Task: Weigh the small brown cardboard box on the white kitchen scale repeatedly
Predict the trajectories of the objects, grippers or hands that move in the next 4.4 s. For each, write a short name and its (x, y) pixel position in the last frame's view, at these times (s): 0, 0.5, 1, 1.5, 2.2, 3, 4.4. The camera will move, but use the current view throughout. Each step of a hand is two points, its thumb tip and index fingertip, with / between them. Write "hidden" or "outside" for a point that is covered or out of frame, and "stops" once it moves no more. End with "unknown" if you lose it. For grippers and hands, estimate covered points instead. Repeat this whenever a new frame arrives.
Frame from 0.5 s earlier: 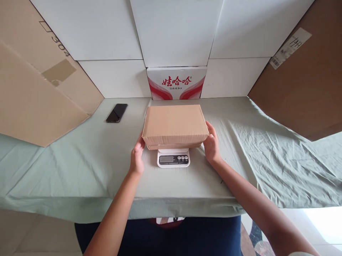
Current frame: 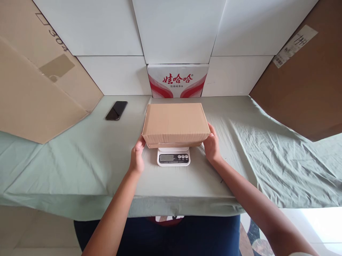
small brown cardboard box: (176, 124) (175, 125) (176, 123) (175, 103) (174, 106) stops
left hand: (136, 146)/(148, 132) (138, 147)/(149, 134) (141, 145)/(151, 132) (148, 111)/(155, 108) (147, 112)/(153, 109) (137, 112)/(142, 108) (147, 130)/(152, 119)
right hand: (210, 132)/(204, 122) (208, 133)/(201, 122) (204, 137)/(204, 121) (192, 111)/(197, 97) (192, 110)/(197, 99) (199, 110)/(201, 102) (194, 130)/(206, 109)

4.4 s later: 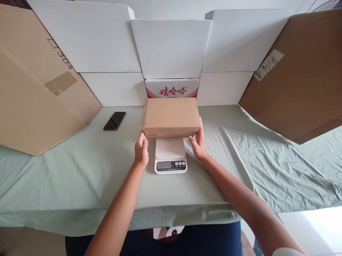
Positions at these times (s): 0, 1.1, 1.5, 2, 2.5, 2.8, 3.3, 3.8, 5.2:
small brown cardboard box: (171, 117) (170, 133) stops
left hand: (144, 138)/(149, 128) (138, 160)/(144, 143) (138, 159)/(144, 142) (139, 159)/(144, 142) (139, 158)/(144, 142) (131, 159)/(133, 140) (134, 158)/(138, 140) (133, 158)/(138, 140) (127, 154)/(136, 141)
right hand: (189, 136)/(198, 117) (192, 151)/(199, 131) (193, 151)/(199, 132) (193, 149)/(199, 131) (193, 150)/(198, 131) (204, 143)/(209, 129) (203, 142)/(206, 129) (203, 140)/(206, 128) (196, 140)/(196, 136)

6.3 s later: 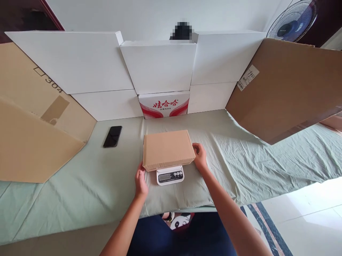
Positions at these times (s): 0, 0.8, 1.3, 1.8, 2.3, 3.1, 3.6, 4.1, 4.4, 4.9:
left hand: (140, 170)/(145, 161) (140, 169)/(146, 160) (139, 169)/(145, 159) (141, 167)/(146, 158) (140, 166)/(146, 157) (139, 165)/(145, 157) (135, 168)/(140, 155) (134, 168)/(140, 153) (137, 169)/(144, 153) (141, 168)/(148, 155)
right hand: (194, 150)/(192, 146) (194, 151)/(197, 142) (199, 149)/(202, 142) (197, 149)/(196, 142) (214, 146)/(209, 141) (214, 144)/(207, 140) (214, 143)/(207, 139) (211, 144)/(204, 140) (204, 148)/(198, 144) (193, 158)/(189, 146)

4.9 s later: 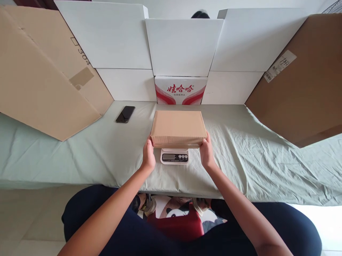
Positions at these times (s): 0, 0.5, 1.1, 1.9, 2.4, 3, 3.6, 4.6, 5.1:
small brown cardboard box: (178, 128) (176, 108) (176, 113) (176, 113) (176, 114) (174, 113) (173, 111) (177, 130) (177, 130)
left hand: (148, 140)/(156, 131) (150, 116)/(158, 114) (152, 118)/(160, 114) (151, 118)/(159, 115) (151, 118)/(159, 115) (152, 120)/(158, 117) (151, 119)/(156, 115) (148, 150)/(152, 137) (149, 151)/(151, 135)
right hand: (203, 140)/(200, 129) (192, 117)/(194, 106) (189, 122)/(191, 111) (189, 122)/(190, 114) (189, 122)/(189, 115) (188, 122)/(188, 116) (182, 122)/(189, 110) (192, 145)/(198, 130) (197, 144)/(204, 128)

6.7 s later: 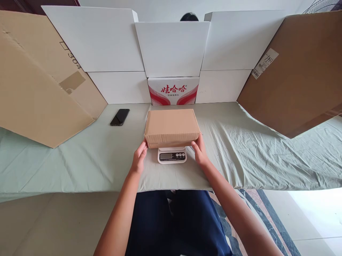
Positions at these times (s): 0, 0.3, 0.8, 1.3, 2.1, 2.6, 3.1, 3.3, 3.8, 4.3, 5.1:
small brown cardboard box: (172, 128) (172, 128) (172, 128) (172, 127) (172, 127) (170, 107) (170, 113) (170, 113) (170, 113) (170, 113) (174, 117)
left hand: (145, 149)/(149, 137) (135, 146)/(138, 133) (138, 146)/(140, 133) (142, 146)/(143, 134) (152, 150)/(149, 136) (149, 116)/(152, 112) (143, 118)/(147, 115) (137, 118)/(142, 114) (149, 118)/(154, 116) (148, 118)/(152, 115) (149, 139)/(152, 126)
right hand: (192, 141)/(193, 126) (202, 136)/(203, 126) (201, 134)/(199, 128) (200, 135)/(196, 128) (193, 140)/(193, 126) (185, 116)/(191, 102) (192, 115)/(197, 106) (199, 113)/(203, 107) (187, 117)/(186, 109) (189, 116)/(189, 109) (191, 130)/(195, 116)

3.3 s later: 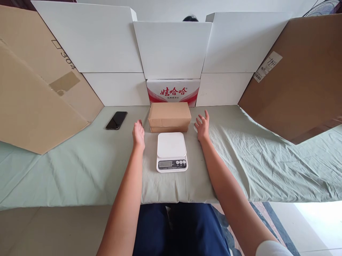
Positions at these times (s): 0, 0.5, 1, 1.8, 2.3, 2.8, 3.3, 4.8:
small brown cardboard box: (169, 117) (170, 117) (170, 117) (174, 122) (173, 133) stops
left hand: (134, 122)/(140, 118) (147, 123)/(153, 120) (146, 122)/(151, 119) (147, 146)/(151, 131) (144, 155)/(149, 141) (145, 155)/(149, 141) (141, 154)/(142, 139) (140, 150)/(143, 136)
right hand: (201, 117)/(205, 111) (188, 121)/(187, 112) (190, 120)/(189, 112) (192, 136)/(197, 121) (193, 147)/(196, 132) (194, 145)/(197, 131) (206, 141)/(210, 129) (205, 138)/(204, 131)

